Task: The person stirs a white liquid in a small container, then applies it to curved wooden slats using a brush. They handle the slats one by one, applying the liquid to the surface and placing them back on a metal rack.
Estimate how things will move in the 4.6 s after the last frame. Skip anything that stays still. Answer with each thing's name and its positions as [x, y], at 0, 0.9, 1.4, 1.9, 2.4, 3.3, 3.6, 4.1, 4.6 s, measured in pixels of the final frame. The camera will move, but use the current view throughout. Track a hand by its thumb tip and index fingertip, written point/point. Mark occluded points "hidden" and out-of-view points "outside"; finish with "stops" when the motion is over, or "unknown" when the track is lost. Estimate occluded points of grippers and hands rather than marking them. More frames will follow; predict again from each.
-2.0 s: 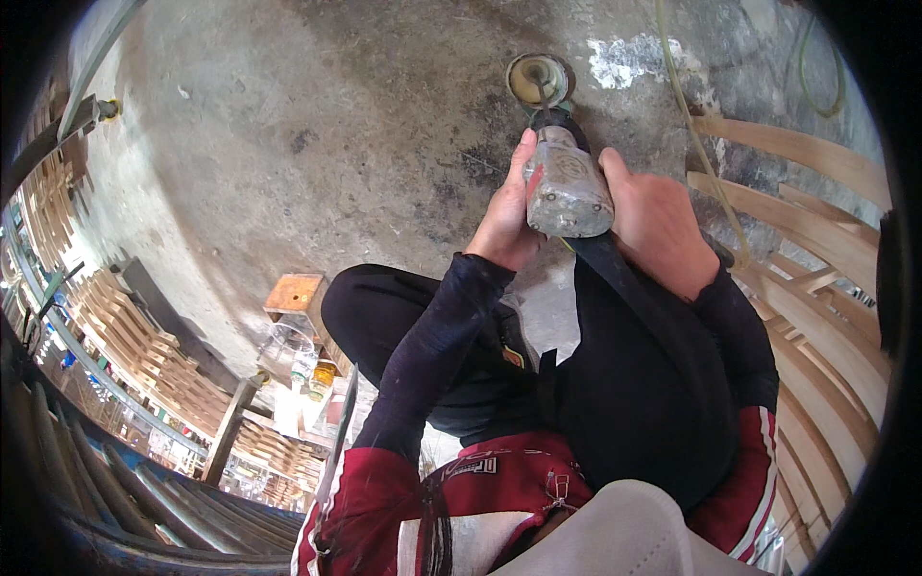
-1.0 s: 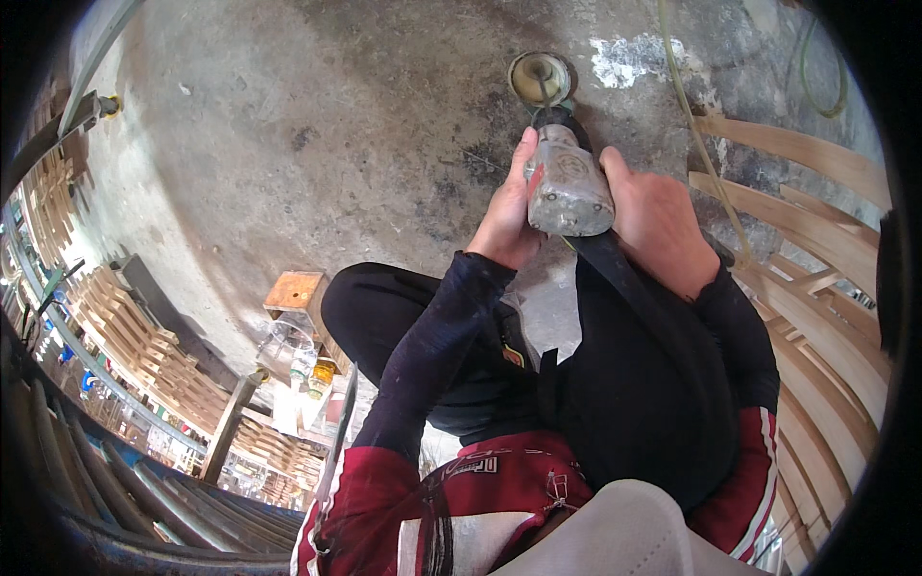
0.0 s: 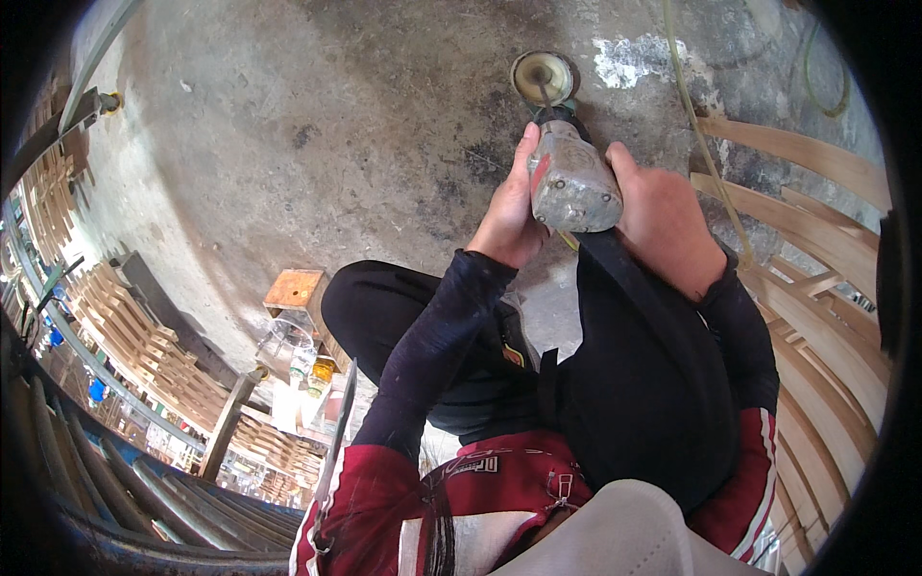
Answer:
left hand: [524, 126]/[574, 140] [518, 125]/[571, 136] [514, 134]/[565, 142] [508, 138]/[561, 148] [519, 130]/[572, 146] [518, 133]/[569, 145] [517, 134]/[571, 147] stops

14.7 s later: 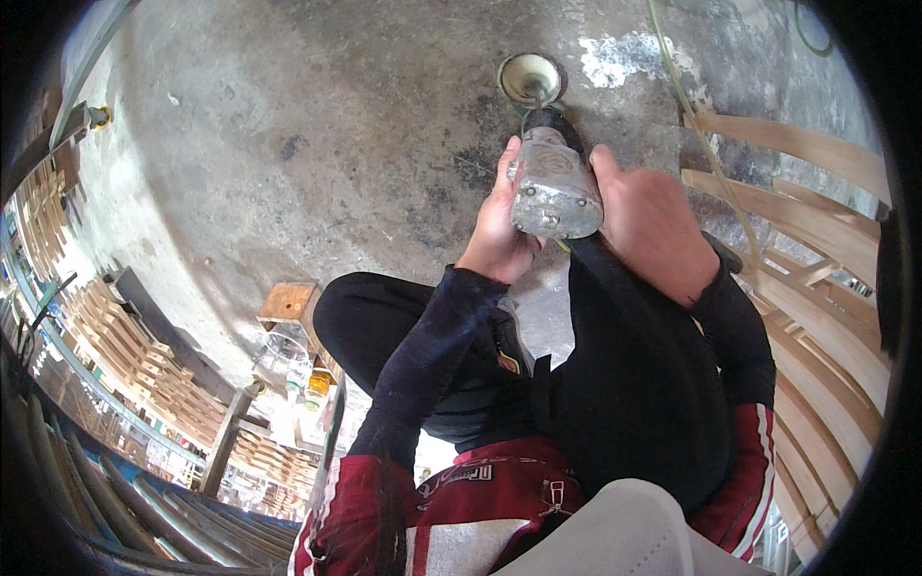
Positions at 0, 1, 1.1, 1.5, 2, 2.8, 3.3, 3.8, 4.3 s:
left hand: [501, 142]/[555, 147] [500, 142]/[556, 148] [501, 140]/[558, 146] [502, 137]/[555, 145] [498, 137]/[554, 145] [498, 140]/[555, 146] [497, 136]/[553, 146] [498, 136]/[552, 142] [540, 93]/[547, 106]

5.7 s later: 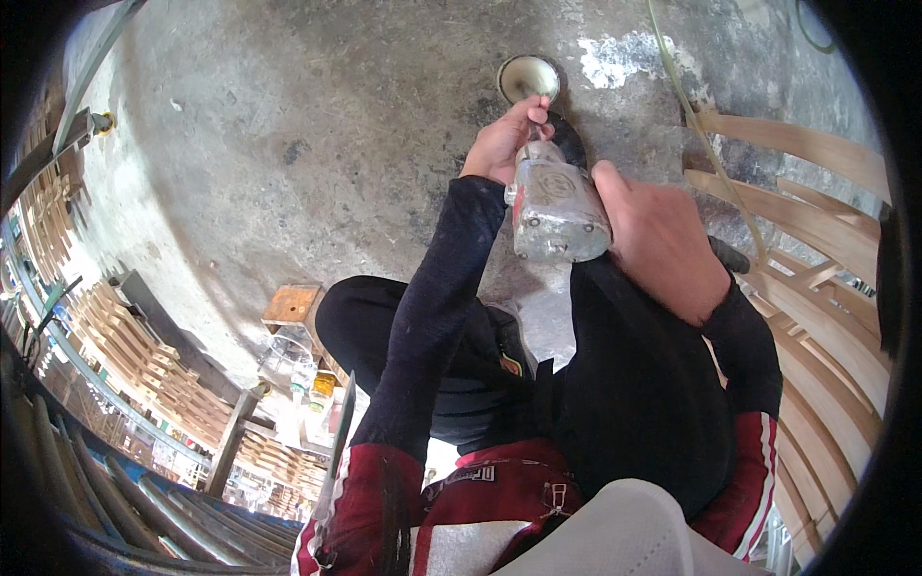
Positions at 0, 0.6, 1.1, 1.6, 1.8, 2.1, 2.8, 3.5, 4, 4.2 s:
gray pneumatic drill: [556, 206] [609, 197] outside outside outside outside hidden hidden hidden hidden
metal mixing rod: [533, 112] [482, 67] outside outside outside outside hidden hidden hidden hidden
small green glue container: [529, 81] [529, 81] [529, 81] [529, 81] [529, 81] [529, 81] [276, 184] hidden outside outside
left hand: [536, 96]/[545, 102] [479, 47]/[502, 50] outside/[443, 10] outside [430, 15]/[424, 19] [510, 117]/[501, 112] [311, 159]/[322, 146] outside outside outside
right hand: [606, 211]/[612, 188] [628, 223]/[624, 128] outside [591, 22]/outside [593, 102]/[577, 79] [569, 95]/[553, 78] [552, 14]/[543, 8] [559, 121]/[605, 203] outside outside

